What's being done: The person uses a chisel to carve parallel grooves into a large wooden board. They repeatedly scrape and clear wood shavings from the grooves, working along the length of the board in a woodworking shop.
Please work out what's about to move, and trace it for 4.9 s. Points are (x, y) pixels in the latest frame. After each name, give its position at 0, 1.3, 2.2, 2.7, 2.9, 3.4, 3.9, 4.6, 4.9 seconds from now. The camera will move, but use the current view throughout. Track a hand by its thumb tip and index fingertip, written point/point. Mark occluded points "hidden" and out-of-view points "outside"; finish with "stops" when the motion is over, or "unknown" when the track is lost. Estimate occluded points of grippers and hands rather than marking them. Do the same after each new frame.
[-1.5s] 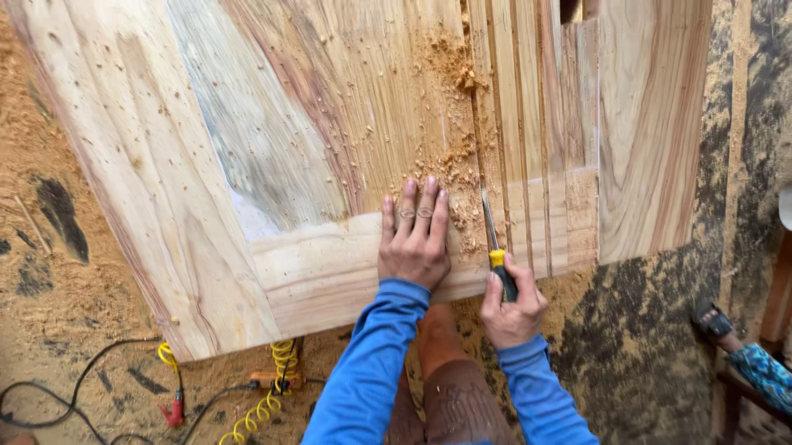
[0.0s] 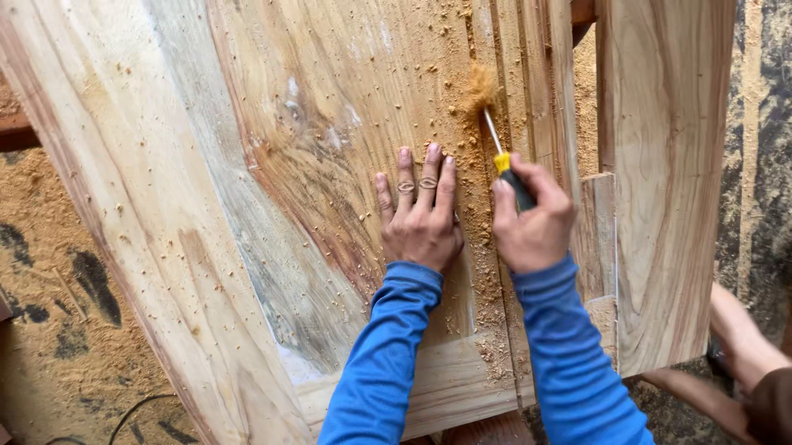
yellow and black flathead screwdriver: (502, 163) outside outside outside outside outside (509, 204) (522, 372) outside
folded brown sandpaper: hidden hidden hidden hidden hidden hidden hidden (421, 179) (479, 381)
left hand: (440, 202)/(446, 161) (423, 120)/(435, 70) (443, 114)/(441, 87) (452, 136)/(446, 106) (450, 125)/(442, 98) (457, 138)/(445, 121) (420, 132)/(438, 71) (414, 167)/(432, 130) (480, 387)/(487, 356)
right hand: (504, 187)/(514, 166) outside outside outside outside outside (509, 227)/(516, 198) (518, 389)/(525, 366) outside

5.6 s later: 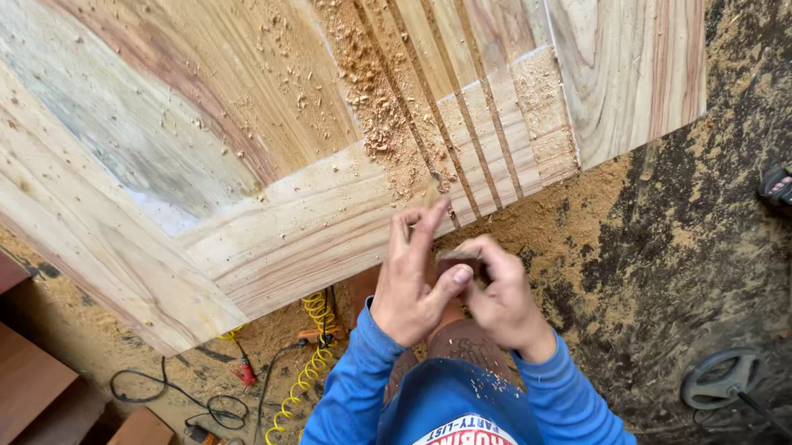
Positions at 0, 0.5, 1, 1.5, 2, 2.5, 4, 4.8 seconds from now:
yellow and black flathead screwdriver: (374, 202) (265, 148) (279, 150) (316, 178) (304, 141) (273, 111) (277, 112) (293, 125)
folded brown sandpaper: (458, 261) (457, 212) (451, 205) (450, 198) (403, 95) (419, 150) (483, 268) (462, 185)
left hand: (464, 270)/(440, 203) (302, 139)/(277, 135) (317, 146)/(300, 138) (352, 159)/(337, 150) (324, 109)/(317, 123) (296, 69)/(291, 86) (301, 96)/(293, 99) (322, 94)/(312, 102)
right hand: (450, 269)/(452, 252) (447, 211)/(464, 214) (449, 208)/(462, 216) (446, 201)/(458, 216) (399, 106)/(417, 134) (411, 125)/(423, 138) (484, 260)/(489, 280) (457, 171)/(476, 192)

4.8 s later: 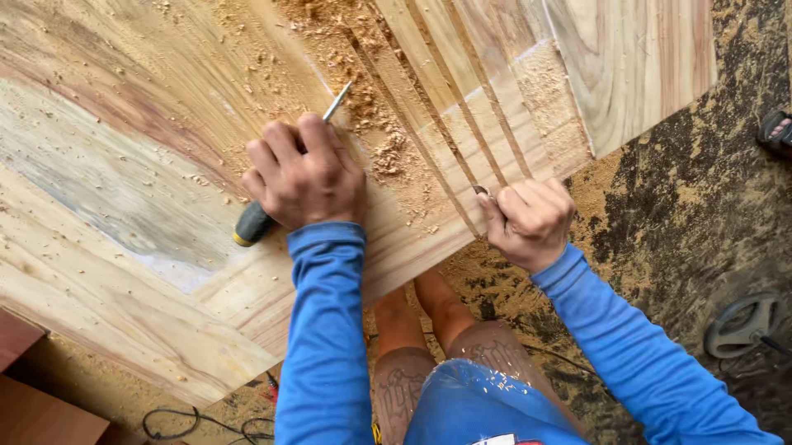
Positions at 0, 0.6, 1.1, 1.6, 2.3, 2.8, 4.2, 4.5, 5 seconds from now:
folded brown sandpaper: (481, 192) (439, 117) (443, 116) (443, 107) (520, 201) (505, 171) hidden hidden hidden
right hand: (475, 179)/(496, 197) (442, 111)/(460, 139) (445, 112)/(462, 133) (450, 110)/(471, 134) (518, 201)/(538, 226) (486, 168)/(504, 187) (459, 75)/(462, 76) (438, 15)/(434, 12) (458, 54)/(453, 51)

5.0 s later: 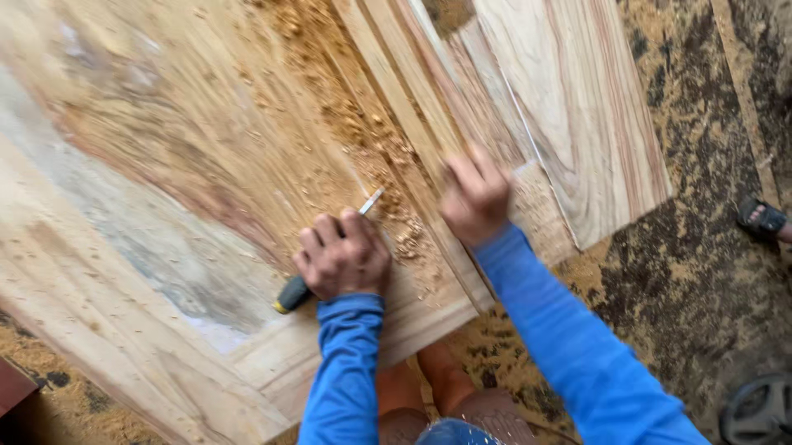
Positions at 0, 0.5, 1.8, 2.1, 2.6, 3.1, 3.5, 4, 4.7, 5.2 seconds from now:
yellow and black flathead screwdriver: (329, 250) (331, 241) (391, 231) stops
folded brown sandpaper: hidden hidden (490, 234) (481, 221) (457, 163) (474, 197) (533, 317) (536, 272) (510, 238) hidden
left hand: (357, 210)/(346, 218) (353, 208)/(344, 215) (406, 197)/(405, 199) (406, 192)/(400, 190) (401, 195)/(401, 195) (404, 192)/(404, 193) (397, 201)/(402, 197) (398, 196)/(400, 200) (403, 196)/(401, 198) (406, 195)/(407, 197)
right hand: (455, 169)/(451, 168) (465, 191)/(457, 185) (489, 240)/(515, 243) (469, 209)/(497, 217) (438, 150)/(460, 158) (466, 195)/(484, 203) (527, 309)/(545, 317) (528, 270)/(542, 278) (497, 217)/(522, 226) (482, 183)/(505, 196)

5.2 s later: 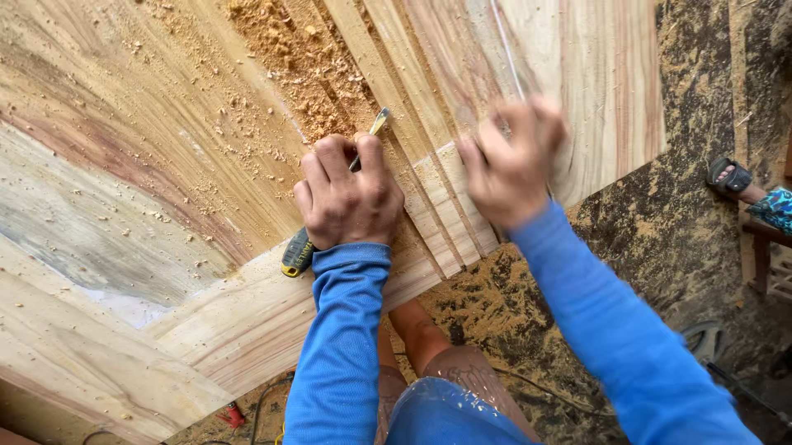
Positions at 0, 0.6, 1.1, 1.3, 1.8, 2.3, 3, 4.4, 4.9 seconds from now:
yellow and black flathead screwdriver: (338, 189) (338, 193) (334, 205) (335, 204) (72, 20) outside outside outside hidden
left hand: (362, 145)/(363, 148) (361, 149)/(361, 146) (363, 153)/(359, 148) (363, 163)/(362, 151) outside outside outside unknown
right hand: (459, 134)/(484, 151) (430, 23)/(447, 41) (436, 79)/(456, 89) outside outside outside (452, 97)/(461, 97) unknown

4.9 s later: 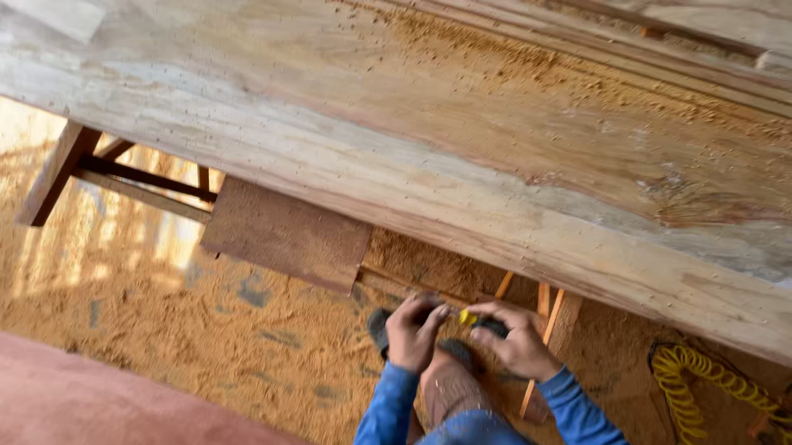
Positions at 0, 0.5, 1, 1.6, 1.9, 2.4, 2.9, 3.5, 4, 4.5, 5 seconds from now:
yellow and black flathead screwdriver: (468, 318) (506, 182) (640, 88) (489, 31) (435, 9) outside (496, 174) (287, 274) (121, 269) outside outside
folded brown sandpaper: (424, 311) (433, 166) (405, 79) (416, 77) (413, 78) (413, 80) (331, 178) (244, 281) (122, 285) (16, 245) outside
left hand: (443, 309)/(441, 305) (427, 179)/(442, 162) (416, 74)/(405, 61) (427, 73)/(414, 59) (423, 73)/(414, 61) (425, 74)/(416, 57) (426, 105)/(421, 93) (254, 280)/(243, 274) (125, 280)/(119, 276) (6, 237)/(16, 233) outside
right hand: (473, 332)/(470, 311) (508, 191)/(511, 183) (642, 89)/(652, 85) (474, 31)/(483, 24) (434, 16)/(447, 11) (380, 2)/(397, 1) (492, 179)/(498, 177) (288, 282)/(290, 273) (123, 275)/(125, 268) outside/(0, 235) outside

